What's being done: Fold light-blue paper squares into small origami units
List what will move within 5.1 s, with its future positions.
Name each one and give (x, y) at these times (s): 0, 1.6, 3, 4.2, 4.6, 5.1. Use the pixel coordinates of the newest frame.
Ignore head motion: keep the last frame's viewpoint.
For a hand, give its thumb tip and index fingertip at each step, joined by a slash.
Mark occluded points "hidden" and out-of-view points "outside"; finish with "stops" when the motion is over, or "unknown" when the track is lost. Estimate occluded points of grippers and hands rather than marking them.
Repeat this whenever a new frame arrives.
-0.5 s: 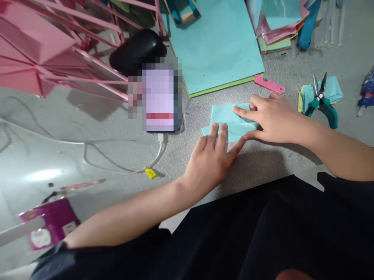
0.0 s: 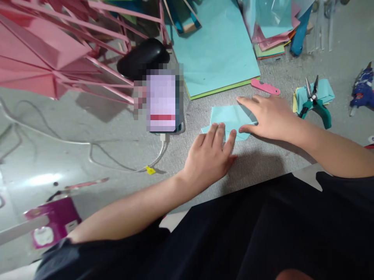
light-blue folded origami paper: (230, 121) (212, 132) (236, 133) (237, 139) (234, 137) (238, 130)
left hand: (229, 152)/(234, 132) (205, 143)/(217, 135) (235, 149)/(237, 153) (240, 155)/(237, 123) (235, 151)/(241, 131) (235, 148)/(240, 144)
right hand: (238, 127)/(236, 100) (241, 151)/(239, 109) (242, 151)/(242, 136) (240, 152)/(242, 140) (239, 142)/(239, 139) (243, 140)/(241, 140)

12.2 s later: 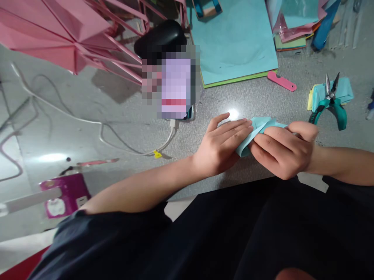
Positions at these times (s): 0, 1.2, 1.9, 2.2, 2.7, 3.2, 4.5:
light-blue folded origami paper: (258, 130) (257, 147) (260, 134) (257, 132) (255, 125) (259, 129) (253, 128)
left hand: (238, 143)/(257, 131) (241, 147)/(259, 140) (235, 134)/(240, 131) (234, 136)/(247, 133) (240, 129)/(233, 139) (238, 136)/(243, 126) (250, 173)/(251, 143)
right hand: (255, 142)/(259, 148) (264, 137)/(255, 142) (265, 131)/(267, 132) (264, 127)/(264, 130) (267, 123)/(276, 126) (265, 124)/(281, 125) (248, 143)/(246, 116)

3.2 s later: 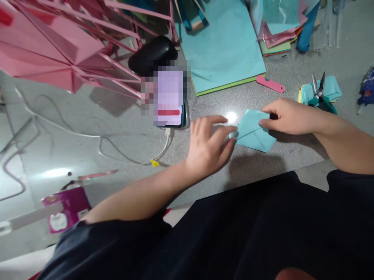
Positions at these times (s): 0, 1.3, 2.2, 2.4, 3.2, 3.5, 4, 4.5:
light-blue folded origami paper: (252, 131) (248, 130) (252, 131) (252, 130) (250, 131) (256, 137) (252, 146) (248, 135)
left hand: (232, 139)/(236, 129) (247, 175)/(247, 145) (247, 174)/(248, 146) (246, 174)/(243, 147) (249, 174)/(243, 148) (242, 148)/(240, 144) (242, 147)/(238, 137) (236, 139)/(233, 133)
right hand: (258, 126)/(273, 125) (243, 145)/(240, 119) (248, 125)/(247, 100) (255, 119)/(253, 100) (247, 131)/(246, 110) (252, 137)/(250, 119) (253, 143)/(251, 130) (248, 140)/(245, 110)

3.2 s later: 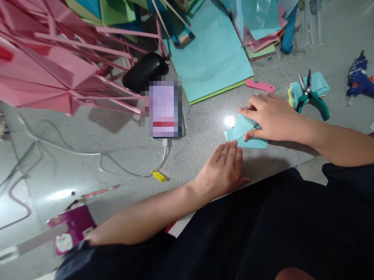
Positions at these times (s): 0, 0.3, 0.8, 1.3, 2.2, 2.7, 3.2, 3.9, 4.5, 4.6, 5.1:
light-blue folded origami paper: (245, 132) (252, 138) (249, 147) (241, 137) (232, 124) (233, 130) (235, 131) (234, 129) (236, 137) (235, 141) (235, 135)
left hand: (249, 175)/(241, 150) (238, 150)/(236, 146) (239, 149)/(234, 139) (231, 142)/(226, 136) (223, 133)/(209, 128) (224, 137)/(220, 135) (218, 137)/(220, 138) (230, 140)/(221, 130) (229, 142)/(230, 145) (234, 143)/(235, 145) (227, 138)/(228, 144)
right hand: (243, 133)/(239, 113) (248, 138)/(244, 121) (250, 144)/(246, 131) (243, 142)/(236, 113) (240, 136)/(239, 130) (240, 136)/(231, 136) (246, 132)/(235, 139) (242, 135)/(247, 120) (235, 143)/(240, 143) (235, 144)/(241, 145) (243, 131)/(248, 136)

